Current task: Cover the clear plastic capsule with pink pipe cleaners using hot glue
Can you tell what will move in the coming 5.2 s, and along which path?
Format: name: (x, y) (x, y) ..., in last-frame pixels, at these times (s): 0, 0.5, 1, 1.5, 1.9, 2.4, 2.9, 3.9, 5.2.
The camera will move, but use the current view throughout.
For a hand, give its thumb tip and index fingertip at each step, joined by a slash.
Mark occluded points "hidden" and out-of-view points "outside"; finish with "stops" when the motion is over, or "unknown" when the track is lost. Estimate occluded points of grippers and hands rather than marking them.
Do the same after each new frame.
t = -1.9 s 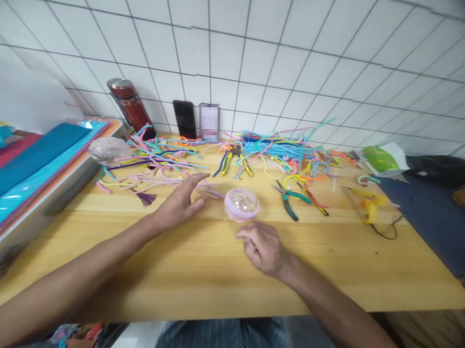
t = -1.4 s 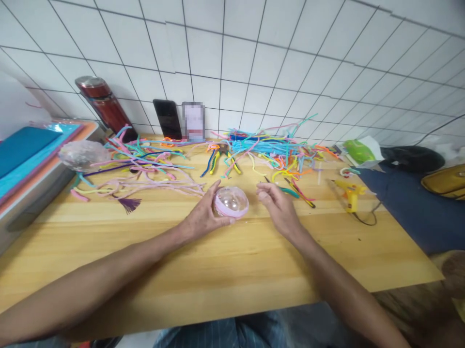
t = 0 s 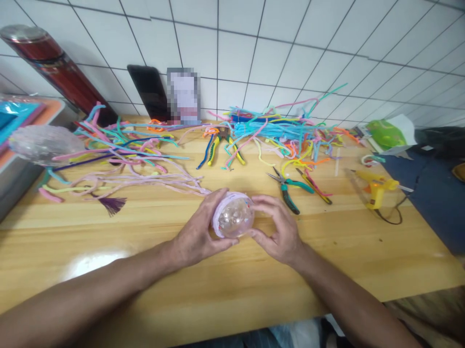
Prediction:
clear plastic capsule with pink pipe cleaner band: (234, 216) (232, 218) (230, 223) (226, 214) (229, 211) (227, 213) (232, 211) (228, 211) (224, 216)
left hand: (235, 240)/(227, 188) (229, 230)/(228, 192) (228, 226)/(231, 205) (221, 208)/(224, 194) (235, 235)/(224, 188) (231, 231)/(223, 191) (227, 230)/(223, 190) (223, 215)/(223, 191) (230, 227)/(224, 195)
right hand: (244, 230)/(247, 205) (241, 237)/(243, 200) (246, 222)/(239, 203) (236, 231)/(238, 197) (242, 227)/(242, 194) (237, 232)/(239, 196) (242, 226)/(240, 192) (243, 222)/(240, 192) (364, 189)/(375, 193)

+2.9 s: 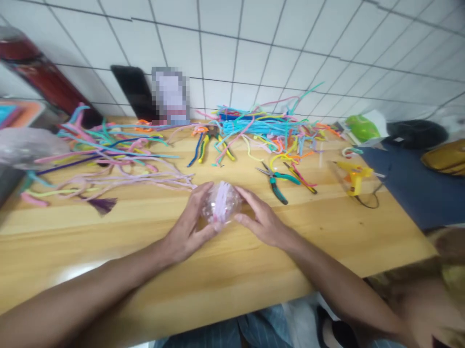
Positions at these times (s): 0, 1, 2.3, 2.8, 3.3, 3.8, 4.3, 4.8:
yellow hot glue gun: (355, 174) (355, 174) (353, 174) (379, 152) (306, 168) (294, 181) (285, 190) (290, 188)
left hand: (217, 222)/(211, 184) (213, 208)/(212, 186) (220, 219)/(213, 188) (221, 219)/(213, 188) (221, 212)/(214, 183) (223, 208)/(216, 178) (225, 214)/(221, 182) (229, 218)/(221, 183)
right hand: (231, 217)/(228, 186) (232, 214)/(228, 186) (342, 178)/(352, 181) (356, 156)/(356, 163) (293, 178)/(294, 173) (276, 185)/(281, 181) (276, 192)/(279, 186) (274, 189)/(277, 182)

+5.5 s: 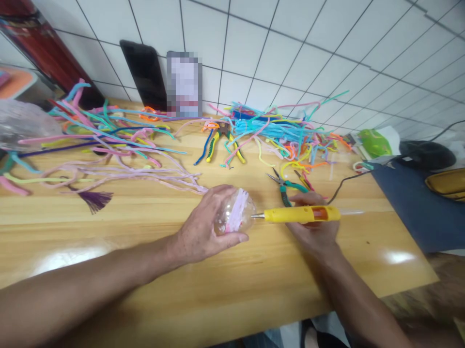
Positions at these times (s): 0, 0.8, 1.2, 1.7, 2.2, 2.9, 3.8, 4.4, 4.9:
yellow hot glue gun: (300, 215) (291, 218) (291, 218) (290, 216) (291, 217) (291, 215) stops
right hand: (283, 208)/(288, 202) (278, 212)/(281, 205) stops

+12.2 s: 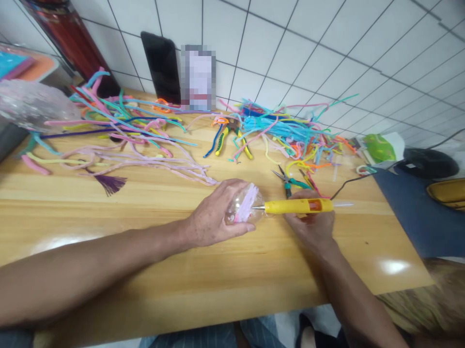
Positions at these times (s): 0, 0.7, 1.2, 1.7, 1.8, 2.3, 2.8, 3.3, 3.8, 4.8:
yellow hot glue gun: (298, 206) (297, 206) (296, 206) (294, 201) (293, 199) (288, 195) stops
left hand: (250, 227)/(252, 185) (250, 227)/(253, 185) (250, 227)/(252, 185) (249, 226)/(253, 185) (245, 223)/(254, 184) (248, 217)/(240, 178) (245, 217)/(240, 174) stops
right hand: (287, 207)/(289, 203) (287, 206)/(288, 202) (286, 206)/(289, 204) (283, 203)/(286, 200) (278, 205)/(281, 205) (280, 206)/(290, 219) stops

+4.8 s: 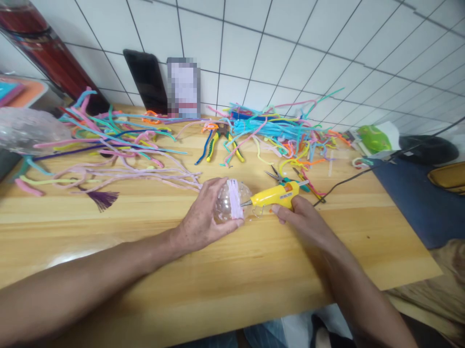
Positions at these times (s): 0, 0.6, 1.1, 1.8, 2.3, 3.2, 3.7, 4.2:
clear plastic capsule with pink pipe cleaner band: (232, 201) (232, 200) (238, 209) (242, 210) (244, 217) (232, 209) (235, 208) (236, 210)
yellow hot glue gun: (276, 195) (309, 181) (372, 189) (369, 192) (365, 196) stops
pale pink pipe cleaner: hidden hidden hidden hidden (155, 157) (274, 169) (282, 165) (280, 162)
left hand: (239, 218)/(232, 180) (237, 217)/(229, 179) (240, 227)/(238, 189) (247, 235)/(245, 193) (254, 243)/(251, 203) (237, 228)/(242, 187) (233, 223)/(247, 189) (237, 227)/(248, 191)
right hand: (271, 205)/(283, 218) (298, 190)/(301, 202) (358, 194)/(362, 197) (322, 190)/(321, 187) (183, 171)/(183, 173) (242, 193)/(249, 185) (246, 194)/(252, 192) (245, 192)/(250, 191)

